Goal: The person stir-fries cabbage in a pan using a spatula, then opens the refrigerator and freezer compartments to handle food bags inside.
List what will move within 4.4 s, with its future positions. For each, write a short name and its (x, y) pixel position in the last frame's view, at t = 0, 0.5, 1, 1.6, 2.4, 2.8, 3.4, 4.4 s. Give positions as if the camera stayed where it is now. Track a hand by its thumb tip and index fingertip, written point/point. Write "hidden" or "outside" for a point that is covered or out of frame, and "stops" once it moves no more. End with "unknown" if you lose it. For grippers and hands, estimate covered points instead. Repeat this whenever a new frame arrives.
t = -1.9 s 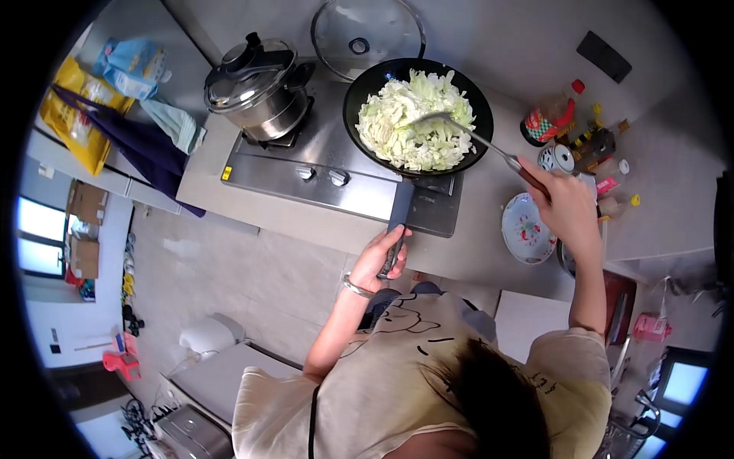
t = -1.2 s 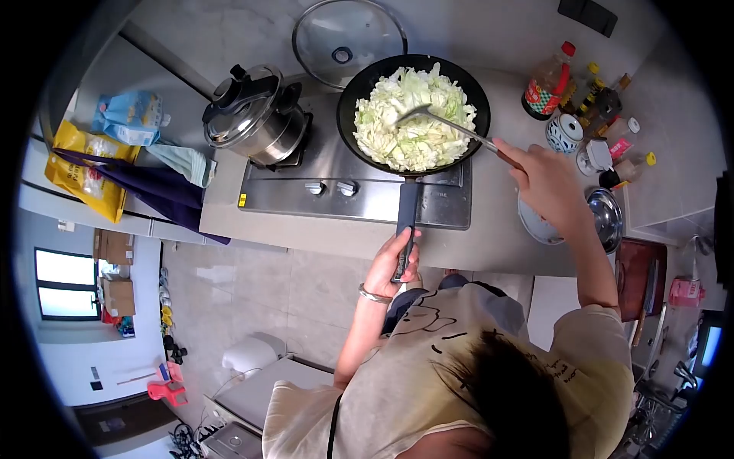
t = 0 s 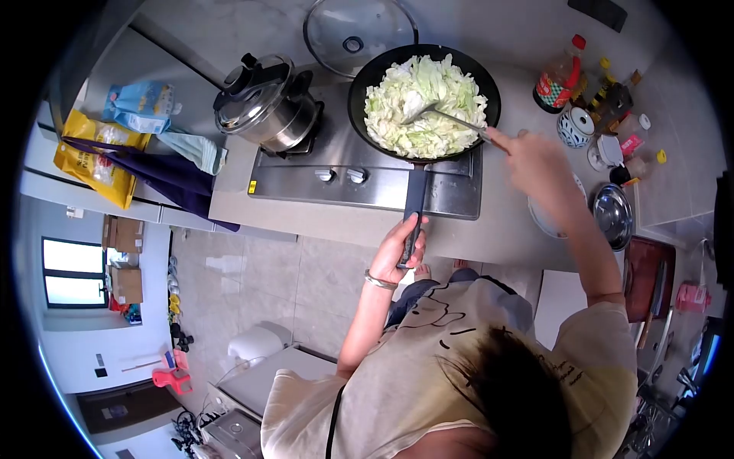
metal spatula with wooden handle: (464, 123) (478, 113) (506, 92) (507, 83) (484, 109) (510, 137) (505, 111) (480, 133)
chopped cabbage: (424, 107) (424, 106) (422, 104) (419, 107) (417, 114) (414, 117) stops
right hand: (517, 155)/(495, 131) (528, 148)/(509, 122) (563, 125)/(552, 103) (548, 96)/(548, 97) (526, 140)/(516, 115) (582, 192)/(564, 152) (569, 155)/(557, 123) (523, 173)/(514, 146)

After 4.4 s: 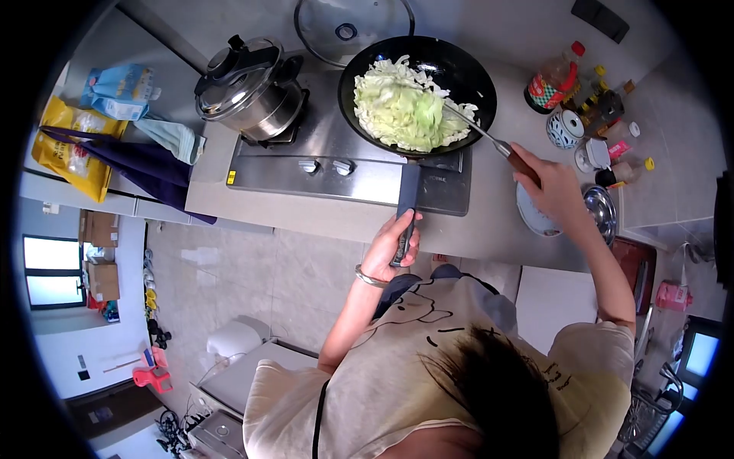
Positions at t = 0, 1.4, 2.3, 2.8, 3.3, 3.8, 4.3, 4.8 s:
metal spatula with wooden handle: (482, 131) (476, 127) (436, 103) (448, 93) (473, 36) (444, 81) (503, 132) (493, 131)
right hand: (522, 174)/(515, 147) (550, 177)/(522, 147) (486, 143)/(463, 116) (506, 129)/(481, 105) (514, 31)/(501, 28) (514, 76)/(477, 66) (572, 180)/(549, 151) (564, 176)/(535, 143)

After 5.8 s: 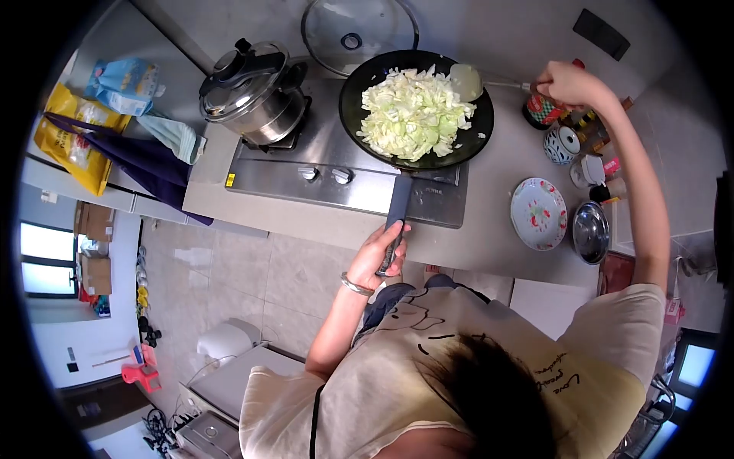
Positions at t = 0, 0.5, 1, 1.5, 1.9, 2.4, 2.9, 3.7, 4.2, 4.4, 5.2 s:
metal spatula with wooden handle: (507, 84) (496, 95) (446, 67) (468, 52) (439, 77) (484, 153) (463, 178) (455, 131) (493, 140) (487, 144) (465, 132)
right hand: (544, 87)/(554, 98) (535, 115)/(533, 103) (487, 82)/(483, 72) (505, 60)/(501, 50) (495, 83)/(471, 69) (544, 210)/(527, 178) (520, 244)/(504, 206) (507, 185)/(488, 152) (543, 194)/(527, 161) (531, 192)/(514, 163) (511, 180)/(494, 153)

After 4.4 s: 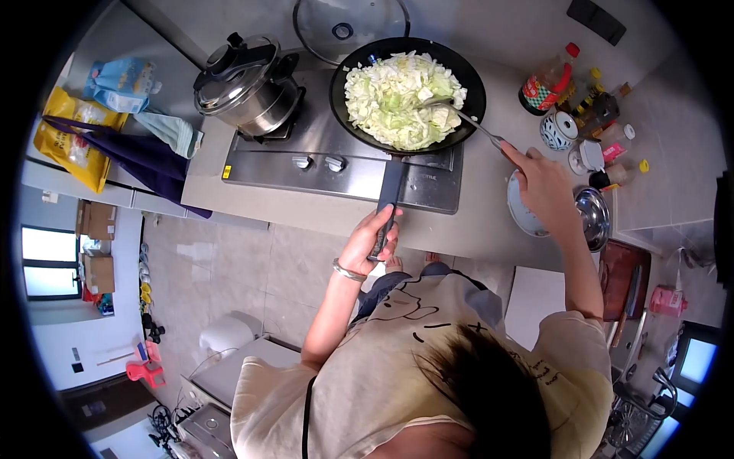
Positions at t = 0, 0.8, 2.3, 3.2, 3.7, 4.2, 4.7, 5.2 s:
metal spatula with wooden handle: (476, 125) (453, 113) (431, 118) (447, 128) (435, 100) (460, 76) (487, 63) (457, 74)
right hand: (524, 173)/(504, 143) (502, 161)/(484, 134) (488, 169)/(467, 139) (516, 183)/(488, 149) (487, 147)/(465, 120) (512, 121)/(498, 95) (537, 86)/(527, 70) (496, 85)/(486, 76)

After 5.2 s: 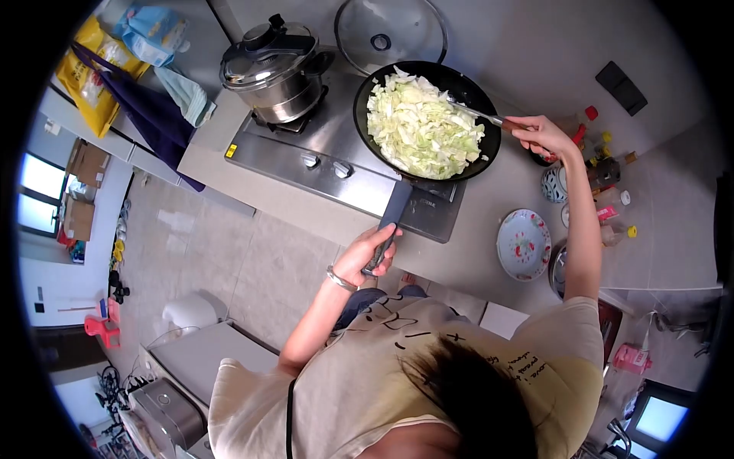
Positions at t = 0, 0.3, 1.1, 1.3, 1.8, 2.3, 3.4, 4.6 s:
metal spatula with wooden handle: (482, 115) (498, 153) (528, 128) (517, 132) (476, 150) (503, 175) (479, 168) (467, 144)
right hand: (516, 134)/(507, 122) (555, 204)/(543, 171) (574, 167)/(570, 147) (547, 155)/(546, 148) (502, 187)/(501, 164) (550, 251)/(545, 218) (546, 239)/(521, 204) (516, 192)/(501, 166)

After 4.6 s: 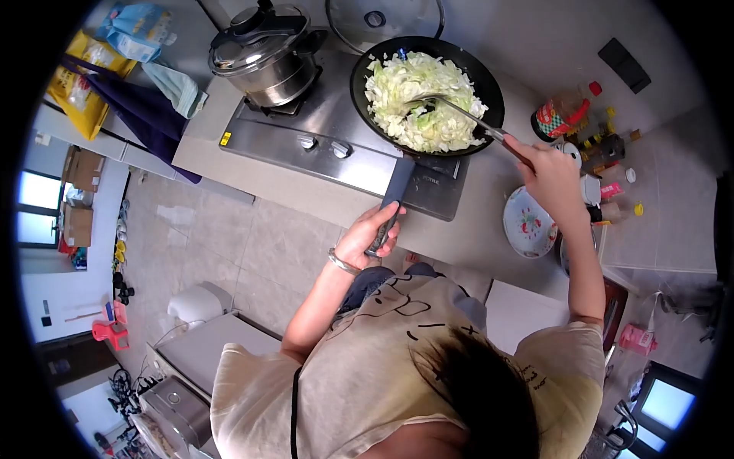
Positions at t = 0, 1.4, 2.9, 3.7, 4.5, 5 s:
metal spatula with wooden handle: (473, 117) (511, 123) (489, 155) (492, 126) (518, 86) (450, 84)
right hand: (525, 167)/(510, 139) (569, 170)/(560, 142) (540, 213)/(528, 187) (525, 146)/(516, 142) (561, 107)/(557, 92) (511, 112)/(485, 92)

